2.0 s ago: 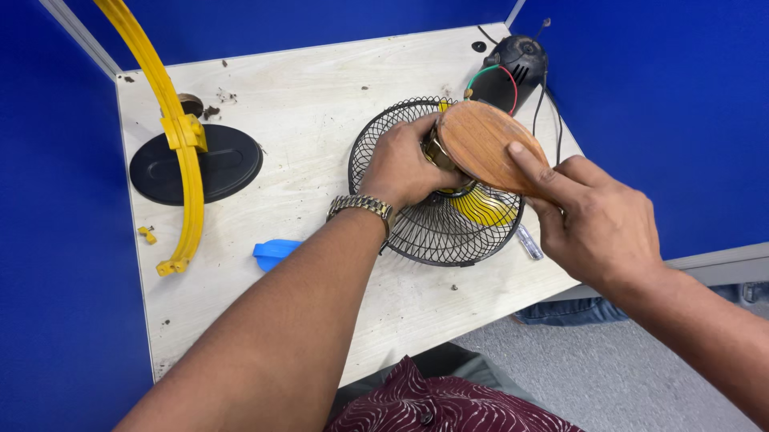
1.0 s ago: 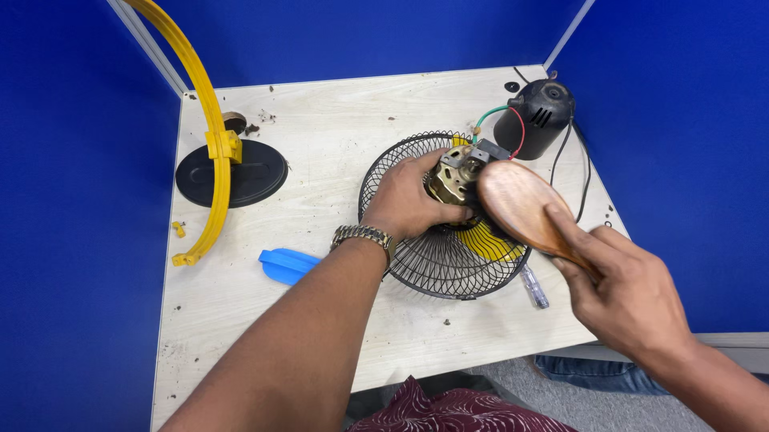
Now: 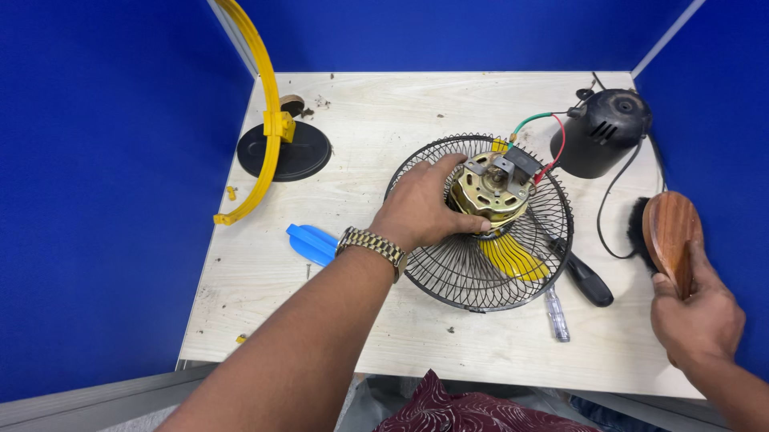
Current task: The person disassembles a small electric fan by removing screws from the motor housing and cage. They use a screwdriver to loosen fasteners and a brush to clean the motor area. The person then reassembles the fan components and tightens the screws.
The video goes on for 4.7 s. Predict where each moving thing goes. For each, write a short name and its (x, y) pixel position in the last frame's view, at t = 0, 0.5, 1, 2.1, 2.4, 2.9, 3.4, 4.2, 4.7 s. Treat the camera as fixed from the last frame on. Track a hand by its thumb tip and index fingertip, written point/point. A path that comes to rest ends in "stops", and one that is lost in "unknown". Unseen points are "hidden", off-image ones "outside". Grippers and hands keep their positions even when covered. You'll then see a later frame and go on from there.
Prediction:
wooden hairbrush: (670, 250) (657, 244) (659, 252) (647, 257) stops
left hand: (487, 236)/(458, 159) (484, 225)/(442, 205) (380, 225)/(382, 209) (509, 236)/(497, 163) (525, 226)/(462, 145) (505, 206)/(460, 156) (503, 204)/(462, 165) (504, 206)/(462, 169) (506, 208)/(463, 172)
right hand: (660, 279)/(702, 238) (639, 284)/(686, 237) (656, 273)/(692, 241) (512, 219)/(507, 216) (531, 137)/(539, 133) (503, 128)/(510, 121) (486, 144)/(487, 135) (473, 159)/(472, 149) (472, 161)/(493, 157)

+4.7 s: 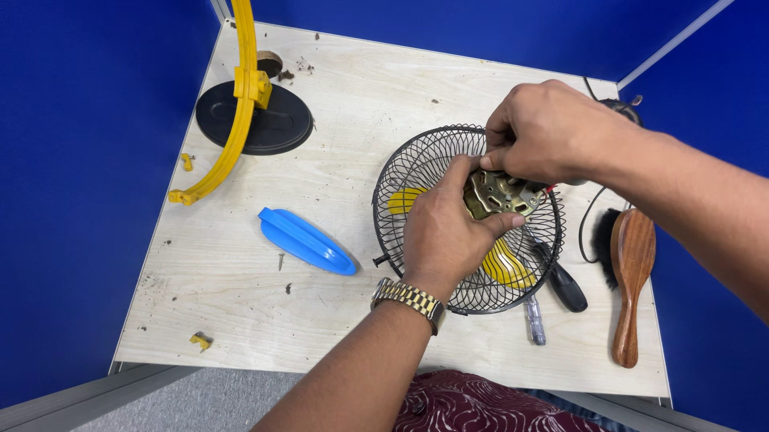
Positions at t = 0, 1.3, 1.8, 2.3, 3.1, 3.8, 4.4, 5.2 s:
black-handled screwdriver: (558, 277) (558, 277) (558, 277) (558, 277) (558, 277) (563, 277) (604, 285) (712, 155)
left hand: (528, 222)/(483, 177) (531, 225)/(484, 175) (529, 224)/(486, 175) (530, 227)/(488, 174) (525, 232)/(484, 171) (526, 232)/(490, 174) (517, 233)/(492, 170) (518, 236)/(490, 169)
right hand: (490, 165)/(510, 163) (500, 165)/(494, 149) (495, 165)/(507, 156) (505, 165)/(513, 162) (680, 175)/(677, 171) (553, 310)/(571, 302) (612, 309)/(629, 311) (738, 171)/(756, 131)

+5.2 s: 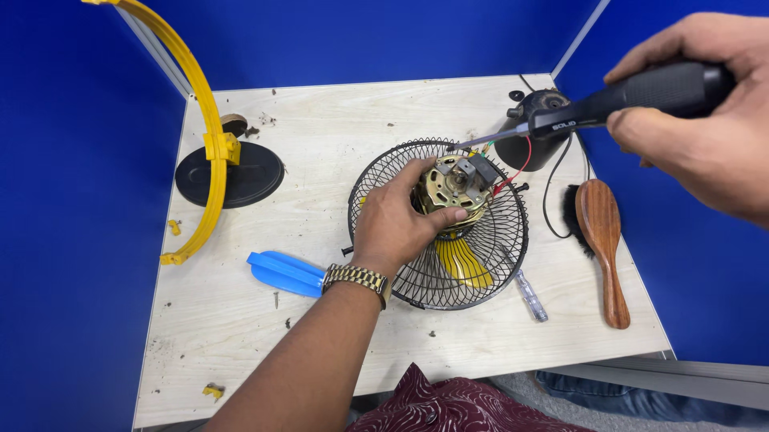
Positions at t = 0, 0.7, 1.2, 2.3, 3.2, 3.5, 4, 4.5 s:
black-handled screwdriver: (595, 110) (543, 90) (496, 62) (486, 40) (478, 38) (479, 39) (484, 42) (494, 51)
right hand: (615, 118)/(619, 83) (570, 96)/(564, 61) (520, 74)/(507, 28) (472, 40)/outside (472, 39)/outside (452, 51)/outside (484, 47)/outside (489, 40)/(518, 0)

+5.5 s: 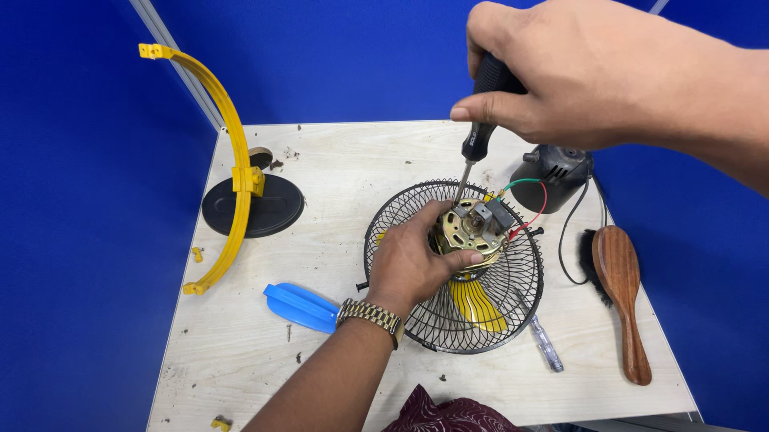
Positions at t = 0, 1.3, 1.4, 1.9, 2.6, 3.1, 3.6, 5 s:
black-handled screwdriver: (483, 122) (484, 127) (487, 125) (486, 112) (497, 127) (501, 123) (499, 140) (500, 129)
right hand: (489, 116)/(510, 72) (478, 123)/(474, 75) (489, 114)/(511, 76) (465, 101)/(471, 57) (503, 117)/(538, 76) (493, 122)/(490, 66) (501, 121)/(537, 84) (495, 121)/(527, 67)

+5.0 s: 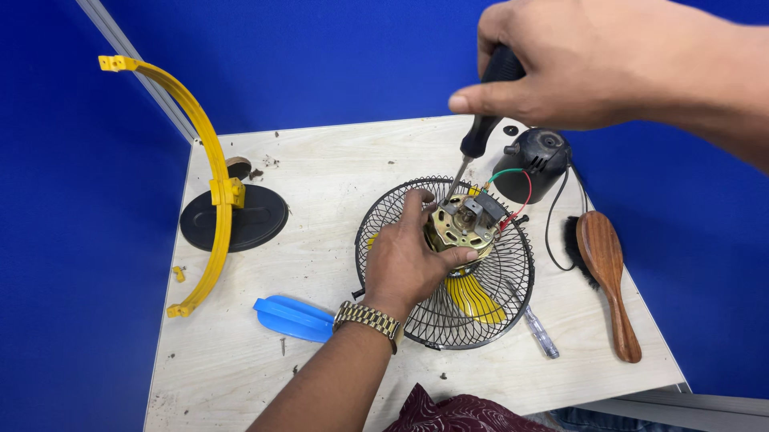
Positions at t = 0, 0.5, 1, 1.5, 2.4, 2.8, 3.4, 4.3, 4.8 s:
black-handled screwdriver: (483, 124) (485, 126) (482, 130) (470, 121) (493, 137) (483, 131) (495, 141) (497, 140) (485, 132)
left hand: (480, 258)/(431, 203) (481, 257)/(433, 204) (481, 258)/(439, 207) (482, 257)/(442, 208) (482, 260)/(442, 212) (483, 259)/(441, 209) (481, 253)/(442, 213) (456, 213)/(448, 194) (450, 212)/(440, 194)
right hand: (478, 116)/(505, 62) (471, 124)/(475, 69) (484, 124)/(511, 78) (470, 115)/(465, 58) (507, 146)/(505, 113) (491, 133)/(518, 99) (511, 147)/(501, 108) (512, 142)/(522, 127) (506, 128)/(512, 107)

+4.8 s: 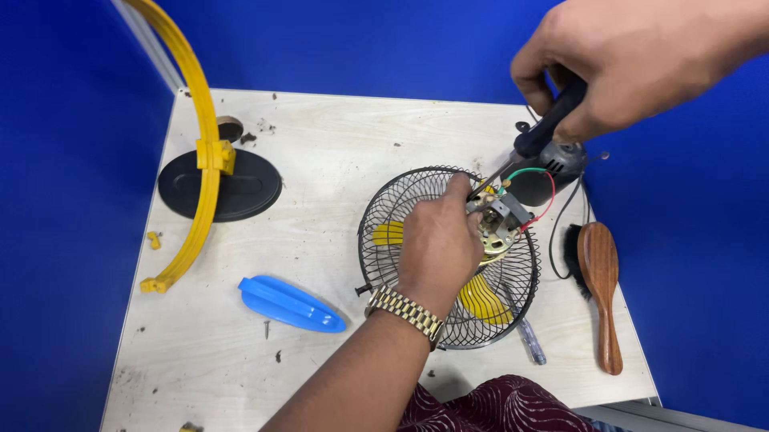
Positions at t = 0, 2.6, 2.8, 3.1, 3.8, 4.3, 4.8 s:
fan motor with wire cage and yellow blades: (463, 247) (465, 252) (477, 251) (481, 252) (458, 254) stops
black-handled screwdriver: (536, 137) (478, 116) (545, 211) (608, 302) (547, 296) (611, 298) (600, 310)
left hand: (475, 214)/(467, 194) (464, 215)/(453, 193) (476, 220)/(461, 191) (517, 273)/(454, 180) (486, 275)/(436, 205) (468, 275)/(428, 203) (467, 274)/(430, 205)
right hand: (562, 137)/(572, 115) (644, 140)/(630, 136) (733, 121)/(694, 127) (635, 315)/(611, 321) (554, 328)/(568, 317) (627, 319)/(631, 314) (623, 332)/(619, 299)

